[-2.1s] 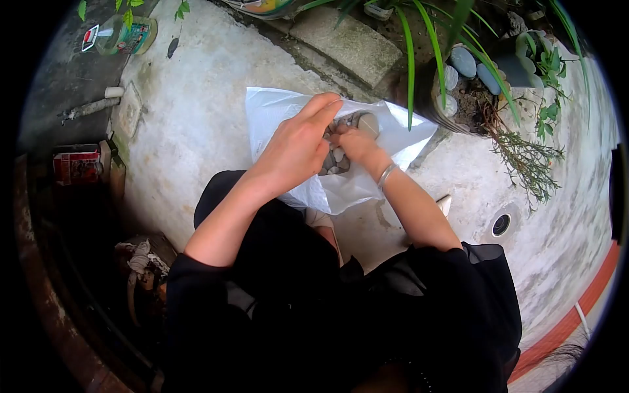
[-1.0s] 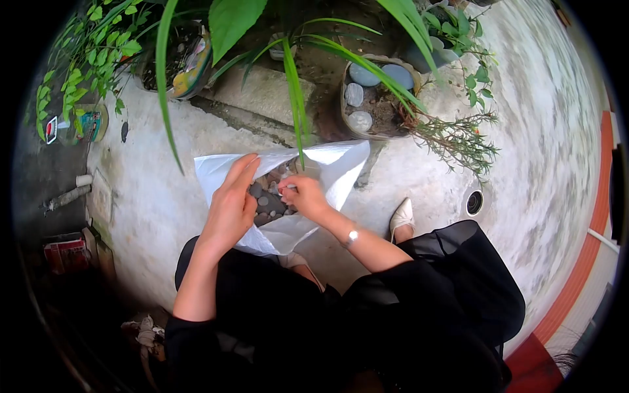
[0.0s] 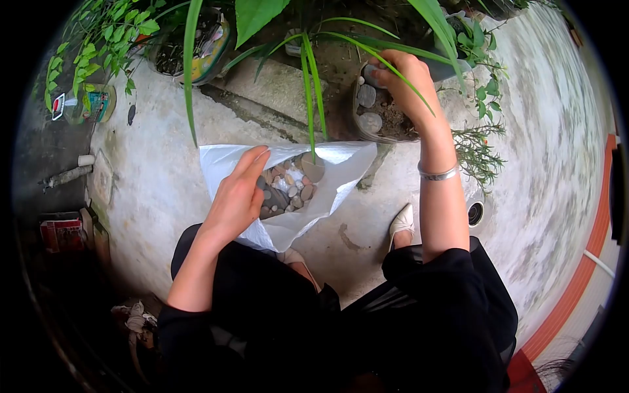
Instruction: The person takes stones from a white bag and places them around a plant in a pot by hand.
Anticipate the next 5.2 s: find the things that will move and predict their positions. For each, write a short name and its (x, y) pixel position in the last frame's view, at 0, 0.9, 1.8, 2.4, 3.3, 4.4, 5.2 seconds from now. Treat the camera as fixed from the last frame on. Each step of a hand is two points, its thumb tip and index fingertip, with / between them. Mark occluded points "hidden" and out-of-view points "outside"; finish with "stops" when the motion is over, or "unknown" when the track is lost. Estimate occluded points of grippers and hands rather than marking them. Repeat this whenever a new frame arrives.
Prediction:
right hand: (383, 69)/(376, 62) (374, 91)/(376, 87) (379, 118)/(377, 107) (379, 119)/(372, 109) (336, 186)/(329, 181) (300, 187)/(298, 183) (377, 118)/(376, 105)

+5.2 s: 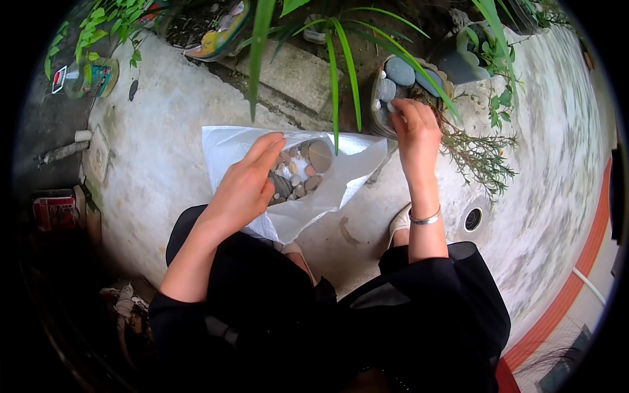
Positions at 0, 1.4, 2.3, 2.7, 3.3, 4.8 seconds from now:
white woven bag: (292, 177) (291, 178) (287, 177) (292, 179) (305, 176) (305, 176)
trailing plant with thin leaves: (477, 157) (477, 157) (477, 157) (477, 157) (470, 154) (452, 98)
oval white pebble: (392, 106) (400, 92) stops
left hand: (260, 181)/(284, 142) (260, 182)/(285, 141) (264, 189)/(289, 145) (269, 188)/(292, 149) (446, 209)/(458, 197) (438, 141)/(455, 132)
right hand: (397, 115)/(399, 102) (400, 115)/(402, 102) (293, 182)/(292, 183) (298, 179)/(295, 169) (454, 173)/(455, 169) (466, 94)/(467, 86)

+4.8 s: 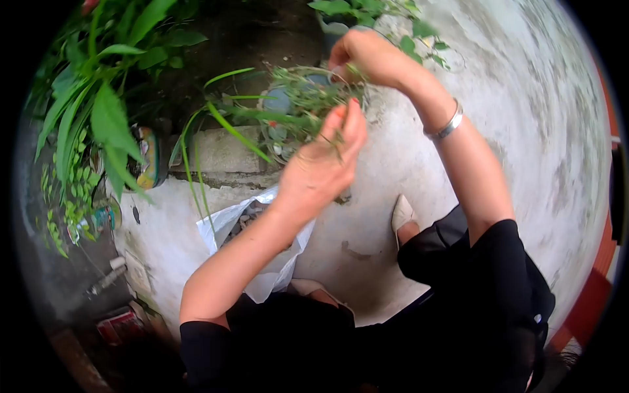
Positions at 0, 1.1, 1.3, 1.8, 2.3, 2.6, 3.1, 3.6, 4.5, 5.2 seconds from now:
trailing plant with thin leaves: (305, 103) (278, 74) (277, 74) (268, 79) (357, 116) (357, 116) (357, 116) (357, 116) (331, 107) (342, 113)
left hand: (327, 151)/(343, 127) (321, 115)/(325, 103) (319, 114)/(324, 102) (316, 117)/(325, 106) (317, 229)/(329, 212) (266, 275)/(266, 263) (273, 300)/(274, 292) (276, 301)/(283, 300) (318, 161)/(326, 135) (322, 162)/(328, 154)
right hand: (339, 74)/(338, 64) (353, 122)/(350, 116) (348, 119)/(350, 113) (344, 117)/(346, 110) (394, 113)/(401, 106) (384, 209)/(386, 198) (277, 228)/(270, 231) (291, 228)/(292, 228) (356, 134)/(355, 131) (362, 137)/(369, 134)

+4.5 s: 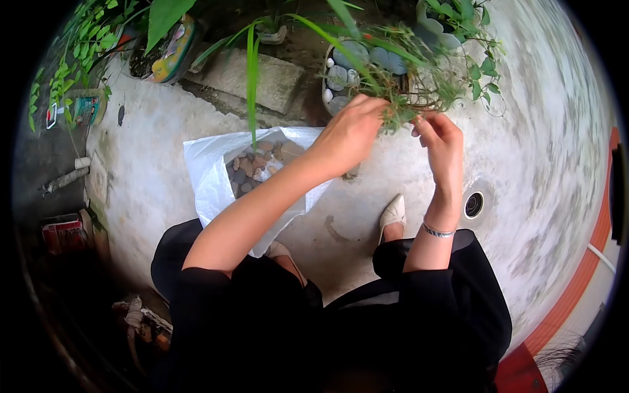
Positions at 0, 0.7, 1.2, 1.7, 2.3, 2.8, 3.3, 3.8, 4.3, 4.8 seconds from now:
trailing plant with thin leaves: (413, 86) (417, 97) (402, 94) (419, 86) (426, 106) (426, 106) (426, 106) (426, 106) (436, 106) (427, 108)
flat gray-brown stone: (415, 119) hidden hidden hidden (385, 118) stops
left hand: (373, 127)/(396, 108) (375, 130)/(383, 126) (377, 131)/(390, 118) (372, 134)/(392, 122) (258, 262)/(250, 254) (263, 254)/(258, 259) (266, 251)/(262, 251) (340, 129)/(352, 112) (339, 118)/(356, 107) (346, 104)/(362, 95)
right hand: (415, 121)/(412, 118) (418, 126)/(424, 127) (412, 139)/(418, 143) (417, 134)/(421, 133) (295, 185)/(284, 182) (284, 181)/(283, 175) (283, 177)/(284, 166) (386, 117)/(393, 105) (376, 120)/(378, 115) (378, 125)/(373, 115)

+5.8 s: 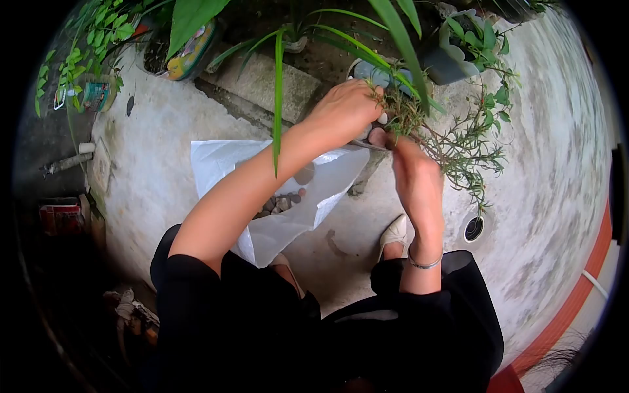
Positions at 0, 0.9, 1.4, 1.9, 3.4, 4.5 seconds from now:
small gray stone: hidden hidden hidden hidden (362, 137) (363, 114)
left hand: (371, 116)/(385, 107) (356, 149)/(369, 139) (244, 270)/(227, 253) (234, 258)/(230, 257) (241, 237)/(243, 236) (238, 238)/(237, 238)
right hand: (400, 158)/(394, 141) (396, 160)/(386, 139) (299, 197)/(289, 194) (291, 197)/(290, 196) (363, 145)/(366, 130) (377, 122)/(372, 107)

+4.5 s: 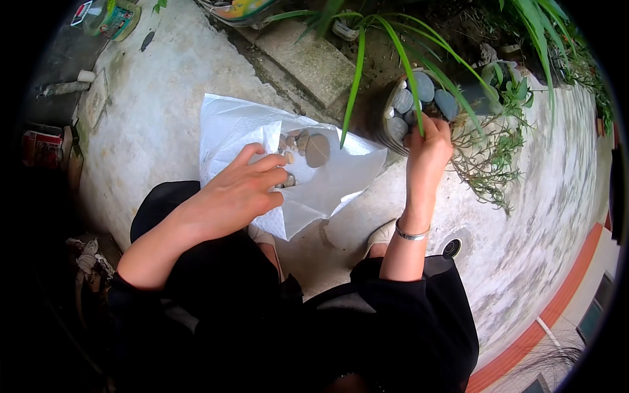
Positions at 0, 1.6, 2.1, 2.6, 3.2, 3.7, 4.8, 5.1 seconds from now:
white woven bag: (285, 160) (288, 161) (288, 161) (287, 161) (288, 161) (289, 160) (317, 158) (317, 158)
trailing plant with thin leaves: (482, 162) (482, 162) (482, 162) (482, 162) (482, 162) (482, 162) (474, 164) (447, 116)
left hand: (263, 206)/(262, 205) (264, 207)/(264, 205) (264, 207)/(264, 205) (268, 208)/(262, 207) (267, 207)/(264, 206) (265, 206)/(263, 205) (439, 198)/(457, 185) (433, 181)/(451, 165)
right hand: (419, 130)/(419, 116) (421, 138)/(425, 122) (434, 139)/(440, 131) (419, 122)/(422, 117) (417, 123)/(421, 112) (412, 120)/(417, 110) (500, 155)/(502, 146) (484, 131)/(483, 121)

